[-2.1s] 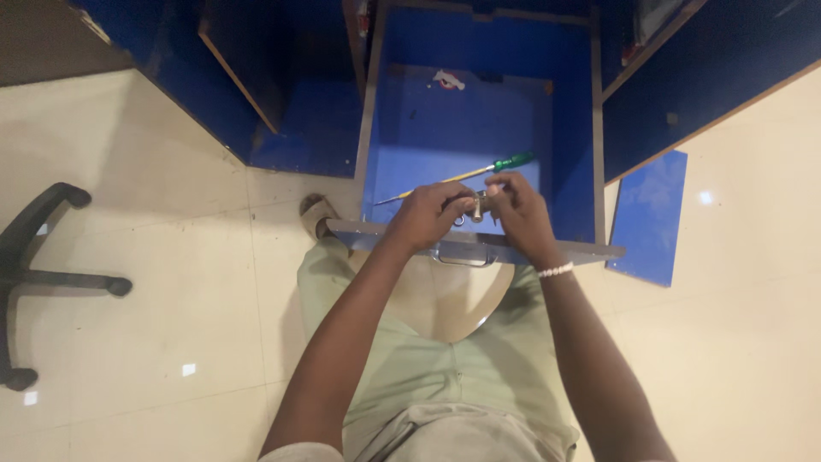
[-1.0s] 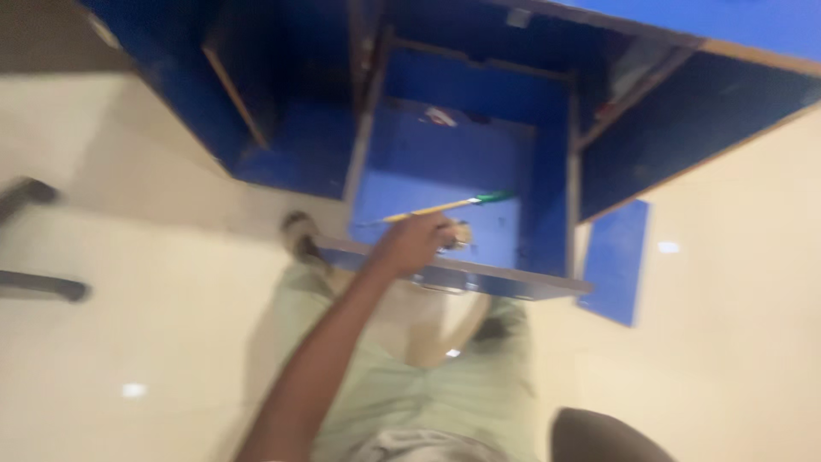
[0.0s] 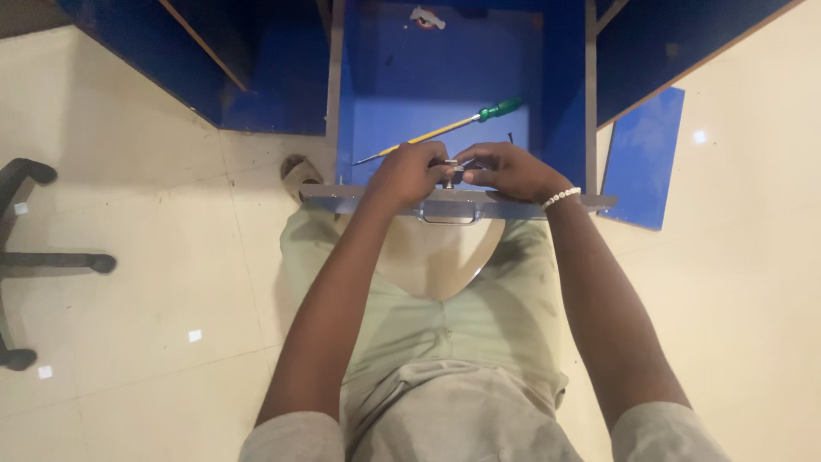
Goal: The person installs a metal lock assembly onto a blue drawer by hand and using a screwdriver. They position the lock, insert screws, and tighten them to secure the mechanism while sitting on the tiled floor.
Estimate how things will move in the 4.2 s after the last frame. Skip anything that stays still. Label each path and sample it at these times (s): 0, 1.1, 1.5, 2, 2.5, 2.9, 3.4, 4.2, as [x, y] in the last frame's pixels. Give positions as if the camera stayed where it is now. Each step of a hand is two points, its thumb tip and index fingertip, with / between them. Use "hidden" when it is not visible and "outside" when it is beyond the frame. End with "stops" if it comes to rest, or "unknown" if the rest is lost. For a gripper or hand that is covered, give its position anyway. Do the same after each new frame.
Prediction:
metal drawer lock: [452, 171] [453, 198] [455, 195] [455, 199] [457, 206] [456, 209] [458, 208] [454, 157]
bunch of silver keys: [467, 164] [478, 183] [479, 172] [525, 245] [483, 247] [466, 248] [485, 250] [499, 154]
left hand: [450, 168]/[443, 163] [448, 191]/[441, 199] [462, 181]/[450, 191] [445, 227]/[463, 202] [438, 235]/[455, 210] [434, 237]/[450, 214] [460, 225]/[458, 201] [450, 149]/[456, 160]
right hand: [464, 177]/[455, 163] [467, 200]/[462, 200] [474, 189]/[458, 175] [522, 241]/[525, 238] [475, 252]/[482, 244] [467, 253]/[475, 252] [485, 250]/[496, 247] [498, 164]/[503, 138]

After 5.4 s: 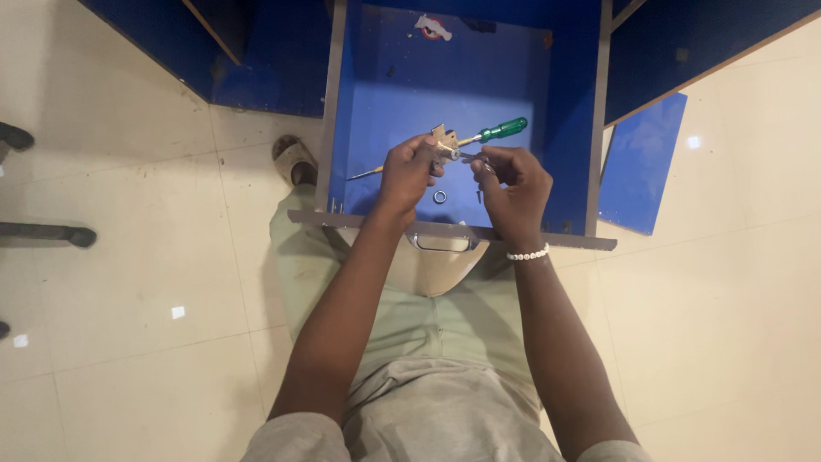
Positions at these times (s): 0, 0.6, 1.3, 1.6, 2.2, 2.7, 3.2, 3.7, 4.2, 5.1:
metal drawer lock: [443, 144] [447, 144] [457, 146] [455, 146] [460, 151] [458, 146] [460, 152] [456, 151] [466, 153] [463, 157]
bunch of silver keys: [477, 159] [474, 166] [473, 167] [477, 173] [477, 176] [480, 168] [481, 172] [474, 161] [482, 169] [479, 176]
left hand: [433, 139]/[446, 140] [440, 136]/[452, 140] [451, 146]/[451, 138] [449, 142]/[448, 133] [455, 148]/[452, 139] [451, 147]/[450, 138] [454, 149]/[451, 141] [447, 142]/[447, 134] [462, 151]/[461, 139] [453, 140]/[468, 164]
right hand: [476, 161]/[485, 152] [466, 169]/[476, 160] [465, 171]/[468, 149] [460, 169]/[471, 150] [468, 169]/[474, 166] [462, 170]/[471, 170] [465, 168]/[477, 172] [461, 174]/[476, 160] [479, 160]/[485, 167] [467, 177]/[481, 166]

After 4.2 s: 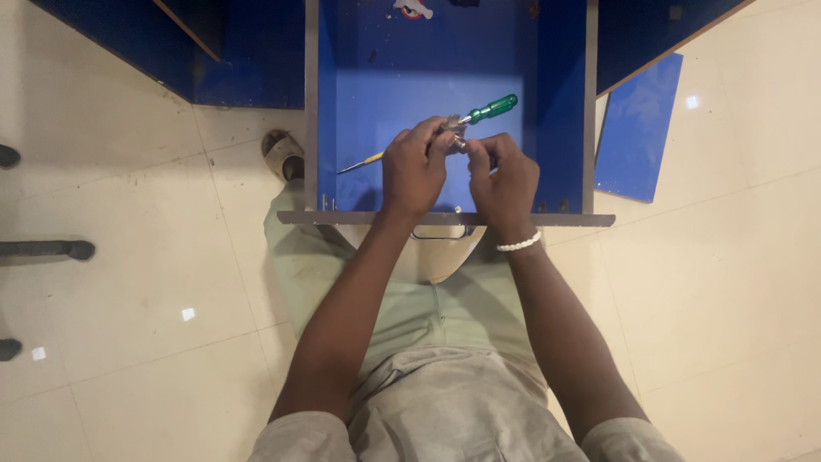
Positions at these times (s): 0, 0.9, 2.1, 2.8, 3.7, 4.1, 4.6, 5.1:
metal drawer lock: [453, 133] [451, 138] [463, 139] [463, 150] [455, 138] stops
left hand: [449, 132]/[447, 119] [439, 121]/[456, 145] [479, 165]/[453, 104] [484, 169]/[451, 101] [477, 155]/[432, 99] [477, 157]/[432, 110] [475, 157]/[429, 113] [449, 142]/[433, 116]
right hand: [467, 140]/[473, 147] [456, 159]/[470, 146] [482, 141]/[475, 144] [474, 159]/[458, 140] [470, 154]/[472, 147] [467, 159]/[463, 160] [466, 157]/[476, 154] [461, 168]/[464, 171]

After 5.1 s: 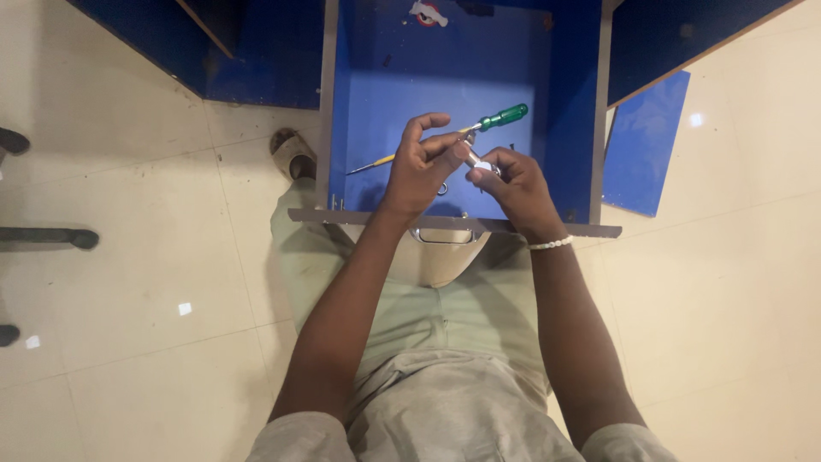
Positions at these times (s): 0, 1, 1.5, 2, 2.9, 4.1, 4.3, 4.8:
metal drawer lock: [466, 148] [459, 149] [467, 150] [455, 147] [459, 153] [439, 139] [435, 140] [438, 154]
bunch of silver keys: [485, 167] [499, 163] [501, 165] [488, 160] [482, 177] [506, 143] [513, 149] [443, 163]
left hand: [461, 146]/[446, 120] [457, 146]/[460, 133] [476, 164]/[447, 119] [457, 151]/[432, 122] [453, 146]/[443, 125] [418, 122]/[428, 114] [422, 128]/[427, 121] [430, 147]/[435, 130]
right hand: [471, 173]/[474, 176] [482, 155]/[490, 162] [486, 161]/[487, 166] [476, 172]/[488, 159] [465, 174]/[479, 171] [498, 149]/[494, 152] [498, 154]/[495, 148] [487, 163]/[488, 146]

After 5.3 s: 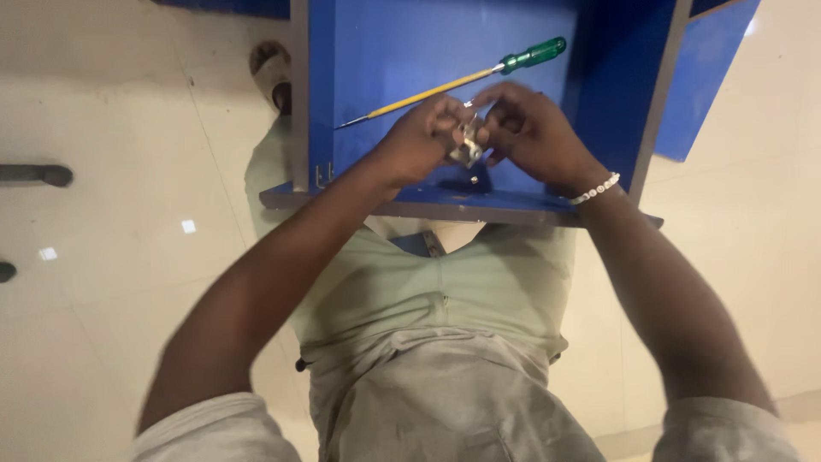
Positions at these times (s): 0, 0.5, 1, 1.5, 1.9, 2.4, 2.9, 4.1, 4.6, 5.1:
metal drawer lock: [467, 141] [463, 160] [463, 170] [461, 177] [453, 186] [456, 199] [458, 187] [453, 199] stops
left hand: [459, 128]/[471, 114] [460, 170]/[459, 158] [448, 183]/[447, 171] [443, 202]/[448, 179] [443, 221]/[454, 182] [445, 235]/[447, 177] [449, 238]/[455, 191] [457, 197]/[449, 199] [471, 175]/[467, 175] [479, 173]/[483, 166]
right hand: [479, 134]/[480, 101] [464, 163]/[460, 153] [457, 183]/[462, 170] [469, 189]/[462, 183] [473, 208]/[461, 197] [474, 212]/[463, 208] [470, 140]/[457, 120] unknown

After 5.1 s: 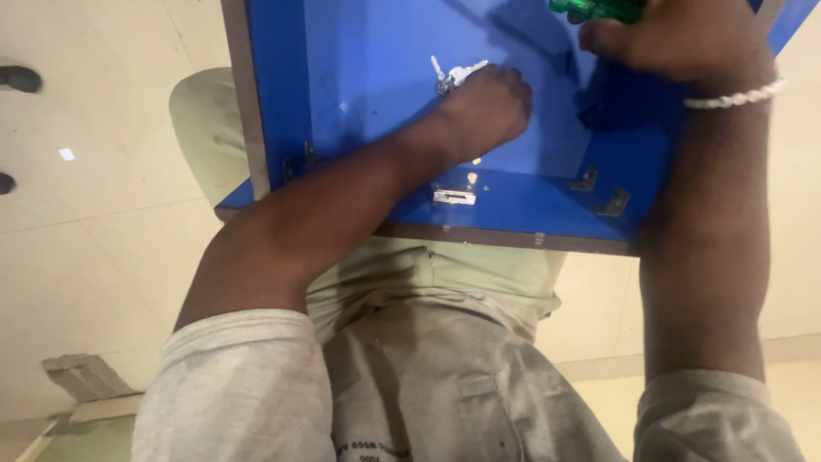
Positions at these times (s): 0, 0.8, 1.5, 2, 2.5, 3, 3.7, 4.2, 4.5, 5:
yellow screwdriver shaft: hidden hidden [533, 23] [625, 24] [630, 18] [635, 10] [565, 183] outside outside outside
green screwdriver handle: hidden hidden hidden hidden hidden hidden outside [620, 158] [565, 214] [568, 183]
small black screw: hidden hidden [438, 7] [451, 23] [456, 33] hidden hidden hidden hidden hidden
left hand: [501, 125]/[508, 116] outside [464, 7]/outside [463, 9]/outside [470, 20]/[480, 3] outside [536, 183]/[543, 167] outside outside outside

